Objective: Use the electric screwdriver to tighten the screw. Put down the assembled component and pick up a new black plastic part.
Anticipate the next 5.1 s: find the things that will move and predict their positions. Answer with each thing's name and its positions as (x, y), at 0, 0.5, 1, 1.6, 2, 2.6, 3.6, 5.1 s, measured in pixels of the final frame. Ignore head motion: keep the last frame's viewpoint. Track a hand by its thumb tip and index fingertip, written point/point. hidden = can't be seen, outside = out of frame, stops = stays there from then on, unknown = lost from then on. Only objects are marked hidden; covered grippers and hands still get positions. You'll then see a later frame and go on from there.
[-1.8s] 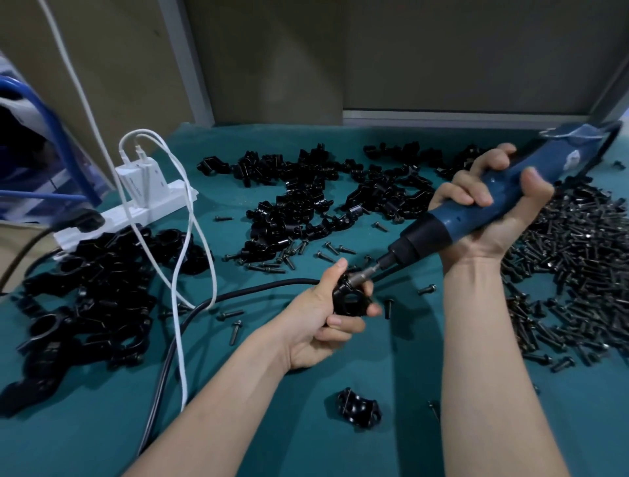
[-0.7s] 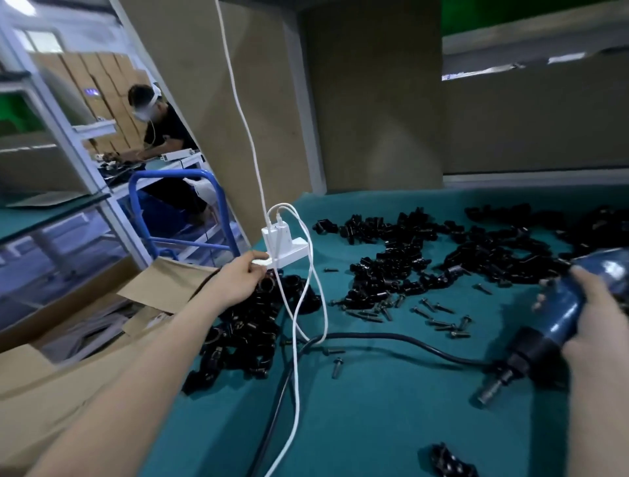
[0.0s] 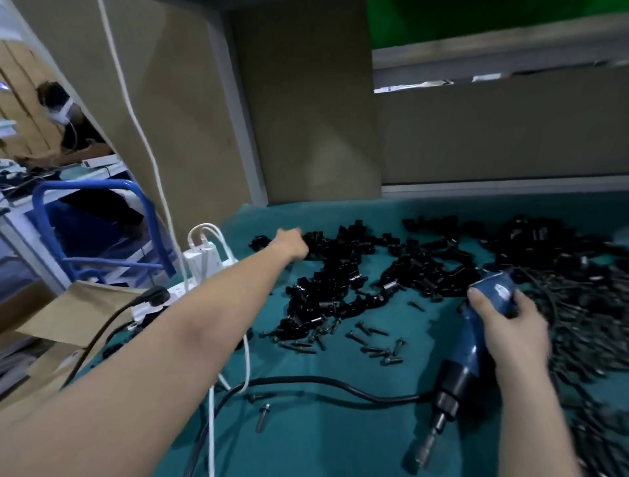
blue electric screwdriver: (470, 346) (455, 347) (449, 339) (459, 330) (458, 340) stops
black plastic ring clamp: hidden hidden hidden hidden (436, 253) (335, 257) (303, 242) (444, 200)
black plastic clamp half: hidden hidden hidden (488, 212) (467, 211) (440, 212) hidden hidden
left hand: (297, 244)/(301, 231) (307, 205)/(320, 203) (471, 224)/(485, 212) (488, 201)/(492, 204) (455, 215)/(472, 217) (337, 208)/(356, 227) (329, 235)/(322, 242) (458, 230)/(453, 172)
right hand: (470, 287)/(505, 288) (467, 296)/(506, 277) (484, 291)/(507, 276) (506, 286)/(517, 276) (465, 220)/(472, 194) (432, 244)/(441, 213) (436, 262)/(413, 253) (477, 191)/(444, 159)

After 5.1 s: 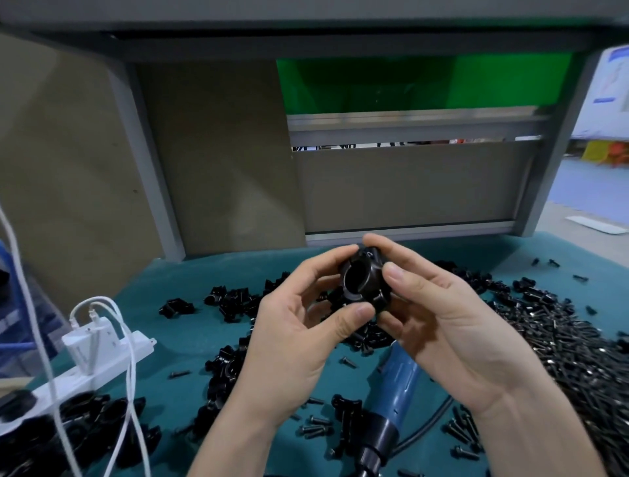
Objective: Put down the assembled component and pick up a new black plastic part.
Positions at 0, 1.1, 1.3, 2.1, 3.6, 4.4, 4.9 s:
black plastic ring clamp: (362, 279) (355, 286) (358, 287) (358, 295) (364, 297) (313, 421) (297, 425)
left hand: (377, 310)/(367, 250) (375, 313)/(362, 256) (382, 315)/(366, 256) (373, 323)/(366, 257) (372, 322)/(358, 259) (294, 415)/(325, 417) (283, 415)/(307, 425)
right hand: (390, 276)/(358, 238) (369, 278)/(332, 284) (381, 280)/(340, 293) (385, 297)/(342, 300) (372, 310)/(347, 296) (307, 431)/(327, 429) (291, 432)/(299, 418)

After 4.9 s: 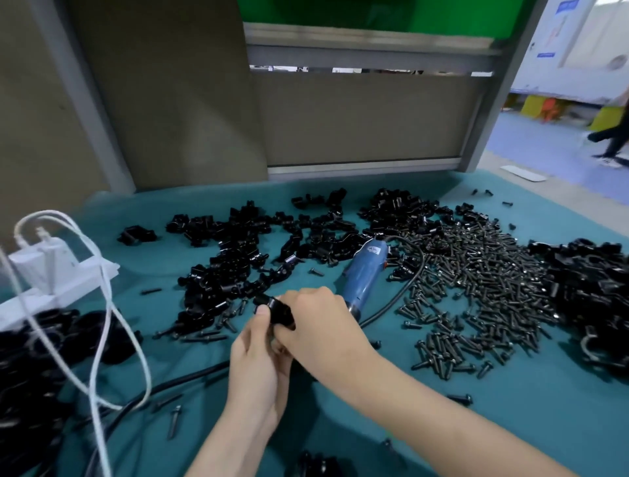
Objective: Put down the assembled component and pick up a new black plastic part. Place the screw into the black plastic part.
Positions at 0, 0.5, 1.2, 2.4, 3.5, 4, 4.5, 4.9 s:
black plastic ring clamp: (276, 312) (274, 313) (286, 312) (283, 315) (302, 313) (305, 319) stops
dark metal screw: hidden hidden hidden (294, 310) (320, 309) (327, 307) stops
left hand: (263, 305)/(284, 311) (270, 305)/(288, 303) (289, 312)/(293, 301) (300, 318)/(287, 293) (308, 317)/(305, 289) (317, 322)/(312, 293) (317, 325)/(312, 296) (319, 327)/(316, 299)
right hand: (272, 316)/(277, 307) (391, 243)/(380, 246) (440, 297)/(441, 299) (299, 317)/(296, 313) (320, 297)/(330, 302) (326, 304)/(325, 306) (329, 312)/(330, 307) (325, 305)/(328, 318)

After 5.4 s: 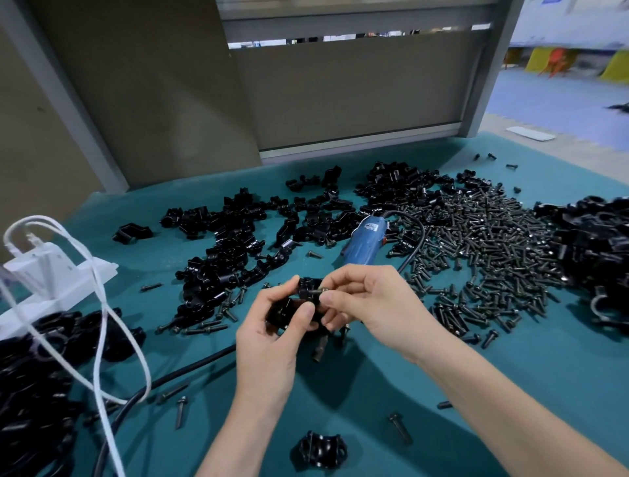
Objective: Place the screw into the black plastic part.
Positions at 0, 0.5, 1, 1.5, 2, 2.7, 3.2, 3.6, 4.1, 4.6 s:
black plastic ring clamp: (297, 305) (303, 305) (301, 304) (306, 299) (309, 301) (314, 303) (301, 299) (299, 300) (297, 301) (306, 297)
left hand: (311, 306)/(302, 283) (328, 309)/(316, 282) (318, 309)/(311, 280) (297, 300)/(303, 268) (303, 307)/(311, 280) (329, 320)/(318, 274) (312, 314)/(302, 272) (311, 314)/(297, 269) (313, 313)/(297, 266) (302, 307)/(299, 267)
right hand: (320, 298)/(320, 298) (321, 278)/(334, 323) (319, 297)/(328, 304) (313, 301)/(328, 305) (316, 296)/(331, 302) (311, 300)/(319, 287) (312, 297)/(316, 294) (313, 297)/(315, 290) (310, 305)/(319, 294) (314, 293)/(319, 284)

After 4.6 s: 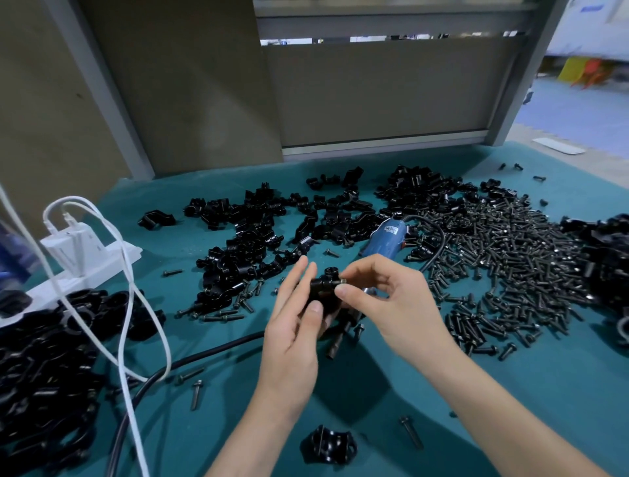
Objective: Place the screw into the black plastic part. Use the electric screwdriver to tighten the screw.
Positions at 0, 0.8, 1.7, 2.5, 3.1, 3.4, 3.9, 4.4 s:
blue electric screwdriver: (381, 245) (381, 245) (421, 196) (401, 214) (401, 216) (404, 212) (401, 171) (391, 158)
black plastic ring clamp: (325, 293) (324, 294) (302, 292) (283, 292) (292, 289) (290, 289) (288, 296) (290, 298)
dark metal screw: (336, 283) (329, 278) hidden (295, 277) (298, 276) (296, 275) hidden hidden
left hand: (320, 303)/(321, 264) (323, 308)/(320, 272) (304, 300)/(298, 260) (305, 293)/(288, 262) (287, 291)/(285, 260) (301, 292)/(280, 257) (281, 294)/(288, 272) (311, 300)/(279, 251)
right hand: (333, 290)/(339, 282) (364, 255)/(370, 263) (457, 150)/(429, 158) (415, 178)/(413, 187) (416, 182)/(414, 191) (417, 176)/(414, 185) (407, 138)/(403, 144) (386, 133)/(388, 139)

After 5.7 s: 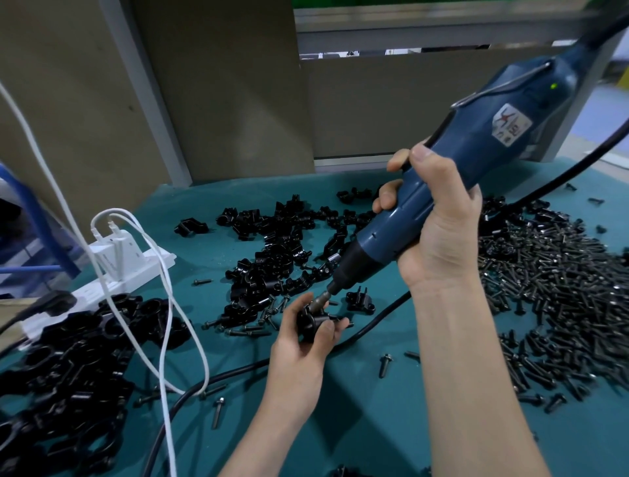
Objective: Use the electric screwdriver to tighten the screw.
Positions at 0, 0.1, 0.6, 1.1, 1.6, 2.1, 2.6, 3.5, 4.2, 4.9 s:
blue electric screwdriver: (437, 179) (435, 177) (431, 177) (486, 223) (492, 229) (479, 232) (465, 241) (449, 246) (445, 253) (443, 260)
black plastic ring clamp: (314, 323) (315, 323) (314, 319) (332, 311) (335, 314) (333, 318) (337, 347) (338, 355) stops
left hand: (331, 316)/(319, 296) (331, 320)/(320, 296) (309, 319)/(311, 289) (322, 316)/(331, 288) (329, 331)/(331, 301) (353, 350)/(338, 292) (355, 370)/(354, 294) (352, 349)/(355, 344) (347, 343)/(354, 333) (361, 359)/(350, 354)
right hand: (404, 155)/(414, 160) (399, 156)/(408, 159) (393, 158)/(399, 161) (510, 173)/(504, 178) (521, 181)/(510, 185) (505, 185)/(496, 190) (487, 190)/(477, 195) (463, 194)/(456, 201) (458, 202)/(450, 211) (452, 212)/(444, 222)

